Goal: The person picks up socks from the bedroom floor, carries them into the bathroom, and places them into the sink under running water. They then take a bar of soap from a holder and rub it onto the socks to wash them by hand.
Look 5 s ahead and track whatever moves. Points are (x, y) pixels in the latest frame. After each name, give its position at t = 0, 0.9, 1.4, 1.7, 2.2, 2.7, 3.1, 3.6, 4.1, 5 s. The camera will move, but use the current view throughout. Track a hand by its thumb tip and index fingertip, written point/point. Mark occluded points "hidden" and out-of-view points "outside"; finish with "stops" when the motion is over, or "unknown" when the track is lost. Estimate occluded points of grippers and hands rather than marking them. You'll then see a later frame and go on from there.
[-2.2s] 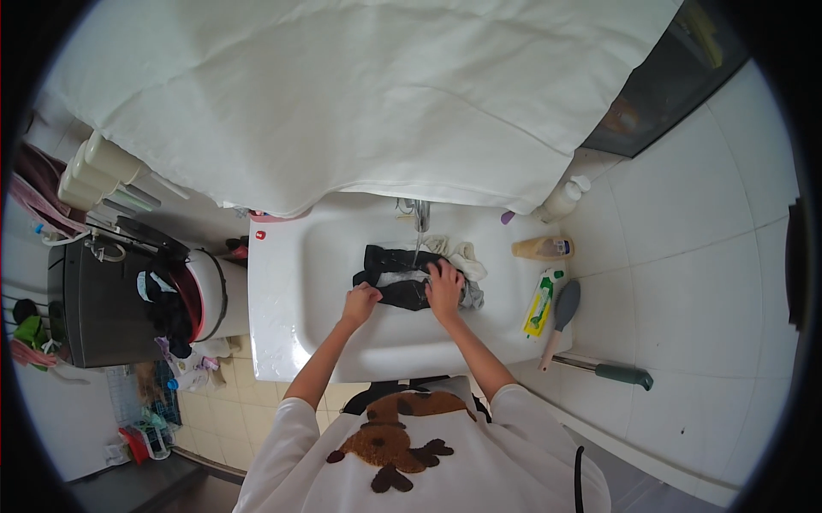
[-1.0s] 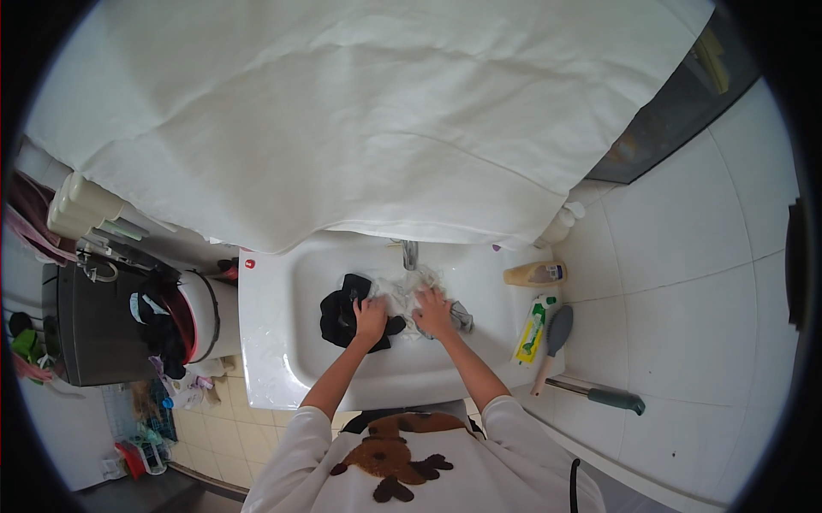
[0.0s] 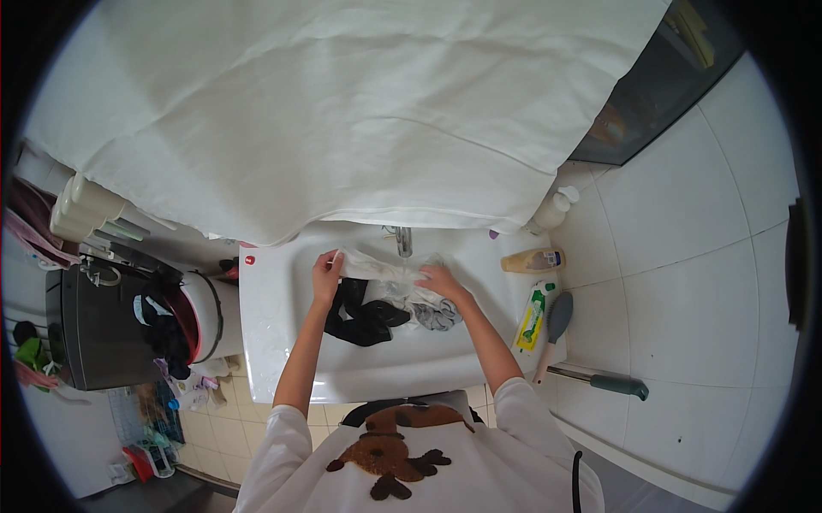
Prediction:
white sock: (372, 269) (353, 277) stops
cream sock: (425, 292) (413, 298) (405, 300) (411, 298) (405, 316) (395, 321) (398, 309) (399, 299) (392, 311) (398, 302)
grey sock: (437, 314) (437, 314) (437, 314) (437, 314) (437, 314) (437, 314) (437, 314) (437, 314) (437, 314) (453, 318)
left hand: (340, 255)/(341, 251) (397, 326)/(396, 316) (392, 279)/(392, 281) (377, 278)/(380, 280) (390, 294)/(395, 294) (390, 301)/(391, 300) (373, 306)/(374, 305) (359, 284)/(367, 282) (368, 299)/(369, 298) (391, 334)/(389, 311)
right hand: (416, 288)/(417, 269) (428, 298)/(430, 284) (413, 292)/(408, 277) (429, 284)/(431, 273) (410, 307)/(406, 292) (402, 301)/(405, 301) (434, 280)/(432, 282) (456, 281)/(447, 280) (420, 290)/(418, 282) (417, 318)/(420, 293)

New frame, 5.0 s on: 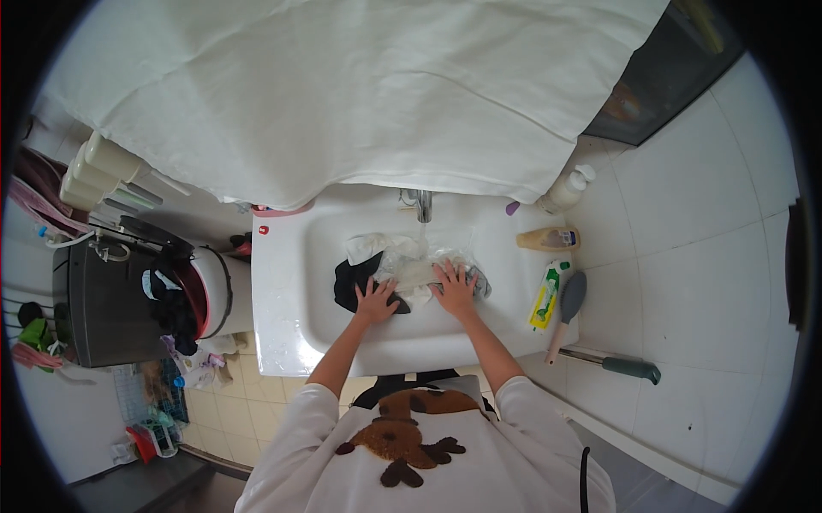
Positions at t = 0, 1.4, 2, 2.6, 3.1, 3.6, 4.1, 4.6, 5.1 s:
black sock: (352, 276) (368, 266) (381, 296) (389, 254) (388, 254) (391, 251) (395, 264) (384, 264) (386, 264)
black sock: (392, 304) (383, 311) (384, 315) (382, 300) (378, 300) (369, 273) (366, 274) hidden hidden
white sock: (369, 248) (369, 248) (400, 267) hidden hidden hidden hidden hidden hidden
cream sock: (412, 276) (412, 276) (410, 277) (413, 260) (408, 267) (410, 277) (414, 276) (398, 290) (398, 283)
grey sock: (469, 285) (449, 276) (414, 281) (449, 254) (438, 265) (420, 245) (436, 279) (426, 283) (400, 236)
left hand: (401, 309)/(399, 287) (387, 276)/(368, 264) (393, 256)/(397, 271) (384, 306)/(379, 269) (381, 290)/(385, 272) (411, 290)/(405, 262) (392, 293)/(395, 268) (379, 257)/(385, 261) (382, 257)/(387, 262)
right hand: (427, 294)/(431, 269) (425, 268)/(443, 256) (414, 253)/(411, 258) (424, 290)/(425, 268) (429, 285)/(423, 268) (412, 285)/(414, 262) (423, 287)/(425, 271) (394, 260)/(393, 259) (394, 258)/(394, 261)

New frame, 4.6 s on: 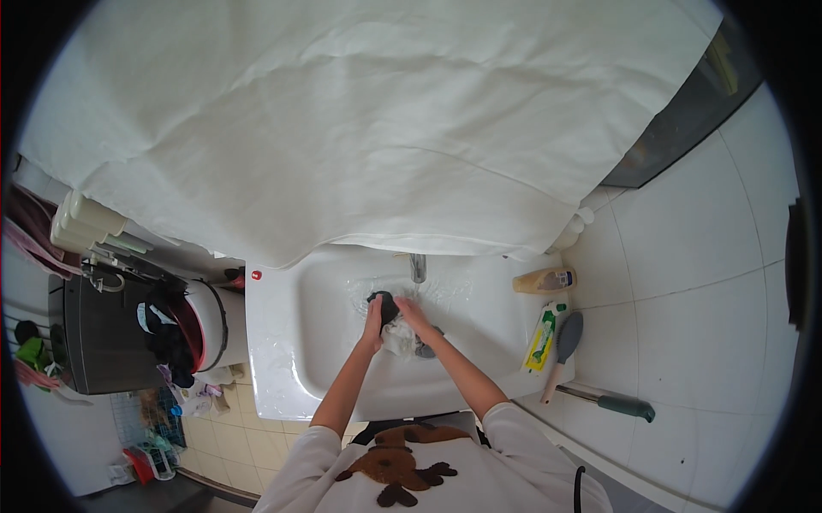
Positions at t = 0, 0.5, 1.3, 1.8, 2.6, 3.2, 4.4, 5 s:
black sock: (385, 307) (387, 309) (391, 321) (378, 293) (378, 288) (378, 288) (351, 292) (359, 295)
black sock: hidden hidden hidden (353, 325) (353, 324) (348, 320) (395, 316) (370, 322)
white sock: hidden hidden hidden (434, 292) (439, 289) (442, 288) (468, 291) (454, 292)
grey sock: (428, 344) (402, 303) (418, 323) (413, 312) (428, 313) (420, 312) (444, 301) (448, 314)
left hand: (380, 297)/(386, 300) (383, 300)/(387, 304) (380, 332)/(375, 313) (392, 326)/(380, 305) (397, 341)/(398, 320) (381, 326)/(383, 311) (389, 330)/(394, 308) (416, 286)/(418, 289)
right hand: (395, 301)/(394, 299) (395, 300)/(395, 303) (410, 331)/(409, 312) (412, 325)/(419, 303) (426, 340)/(425, 317) (414, 312)/(420, 308) (435, 317)/(439, 299) (448, 240)/(444, 239)

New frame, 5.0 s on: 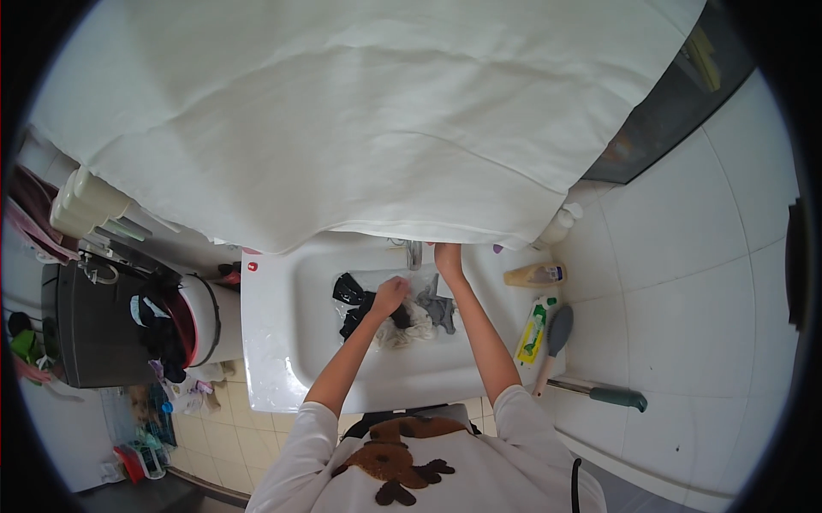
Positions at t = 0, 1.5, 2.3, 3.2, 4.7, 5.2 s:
black sock: (349, 291) (380, 291) (375, 323) (378, 309) (348, 314) (346, 316)
cream sock: (408, 330) hidden (403, 328) (398, 322) (364, 334) (396, 331)
grey sock: (437, 309) (406, 289) (424, 329) (398, 344) (424, 345) (424, 345)
left hand: (405, 282)/(407, 285) (393, 291)/(392, 294) (371, 328)/(355, 316) (391, 309)/(387, 308) (365, 328)/(354, 318) (353, 320)/(347, 317)
right hand: (435, 236)/(432, 235) (391, 292)/(403, 290) (418, 318)/(433, 306) (401, 306)/(397, 307) (399, 312)/(403, 297) (402, 310)/(404, 295)

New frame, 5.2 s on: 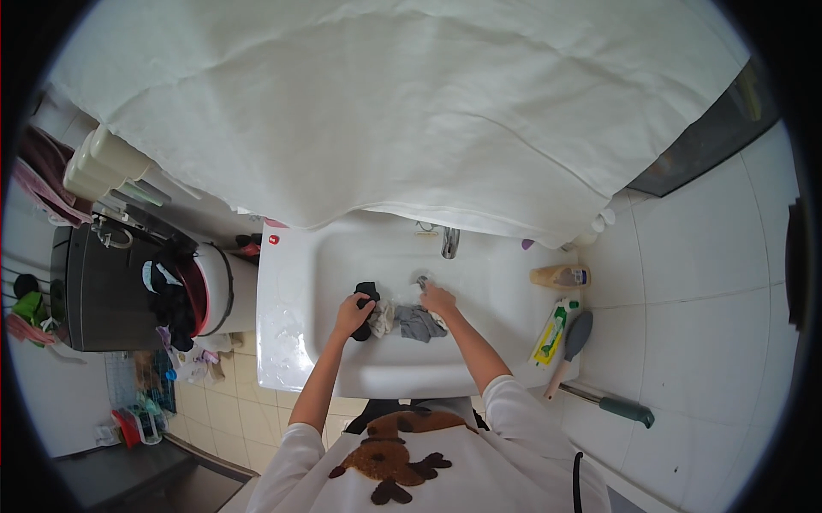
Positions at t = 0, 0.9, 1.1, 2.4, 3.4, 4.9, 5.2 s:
black sock: (366, 296) (399, 307) (406, 300) (401, 317) (365, 279) stops
black sock: hidden (398, 334) (388, 335) (334, 346) (371, 309) (375, 344) (375, 344)
white sock: hidden (440, 313) (431, 308) hidden (425, 313) (425, 313) (403, 290)
cream sock: (384, 318) (384, 318) (384, 318) (384, 318) (384, 318) (406, 312) (376, 293)
left hand: (373, 302)/(367, 298) (399, 304)/(398, 306) (395, 303)/(385, 300) (337, 290)/(346, 285) (371, 325)/(359, 317) (401, 288)/(396, 289) (374, 263)/(370, 270)
right hand: (423, 296)/(427, 281) (430, 329)/(439, 310) (427, 318)/(434, 300) (404, 314)/(402, 298) (385, 321)/(389, 302) (449, 274)/(448, 266) (408, 277)/(412, 265)

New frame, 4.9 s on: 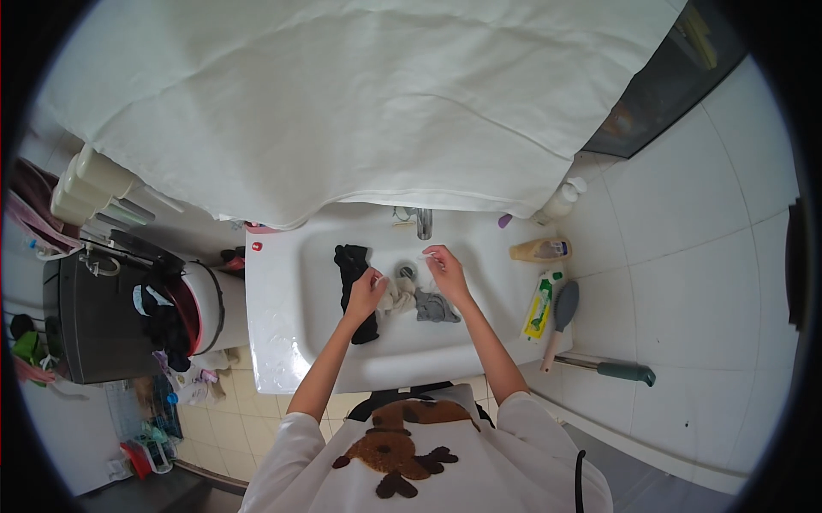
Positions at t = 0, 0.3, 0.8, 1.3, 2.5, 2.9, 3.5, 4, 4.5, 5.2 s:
white sock: (405, 289) (384, 275) (372, 276) (370, 266) (377, 270) stops
cream sock: (392, 301) (359, 285) (356, 279) (353, 275) (358, 283) stops
grey sock: (435, 308) (435, 308) (435, 308) (435, 308) (435, 308) (421, 305) (424, 294) (407, 287) (402, 289) (407, 295)
left hand: (385, 280)/(379, 282) (355, 258)/(352, 265) (369, 309)/(365, 308) (384, 311)/(392, 286) (385, 310)/(390, 300) (395, 304)/(399, 283) (411, 306)/(407, 283) (392, 282)/(386, 277) (379, 277)/(379, 269) (276, 222)/(269, 217)
right hand: (429, 261)/(427, 253) (389, 267)/(392, 254) (394, 302)/(387, 291) (399, 293)/(403, 275) (436, 203)/(432, 207) (419, 312)/(426, 293) (421, 303)/(426, 285) (405, 285)/(412, 274) (420, 271)/(426, 268) (416, 286)/(422, 281)

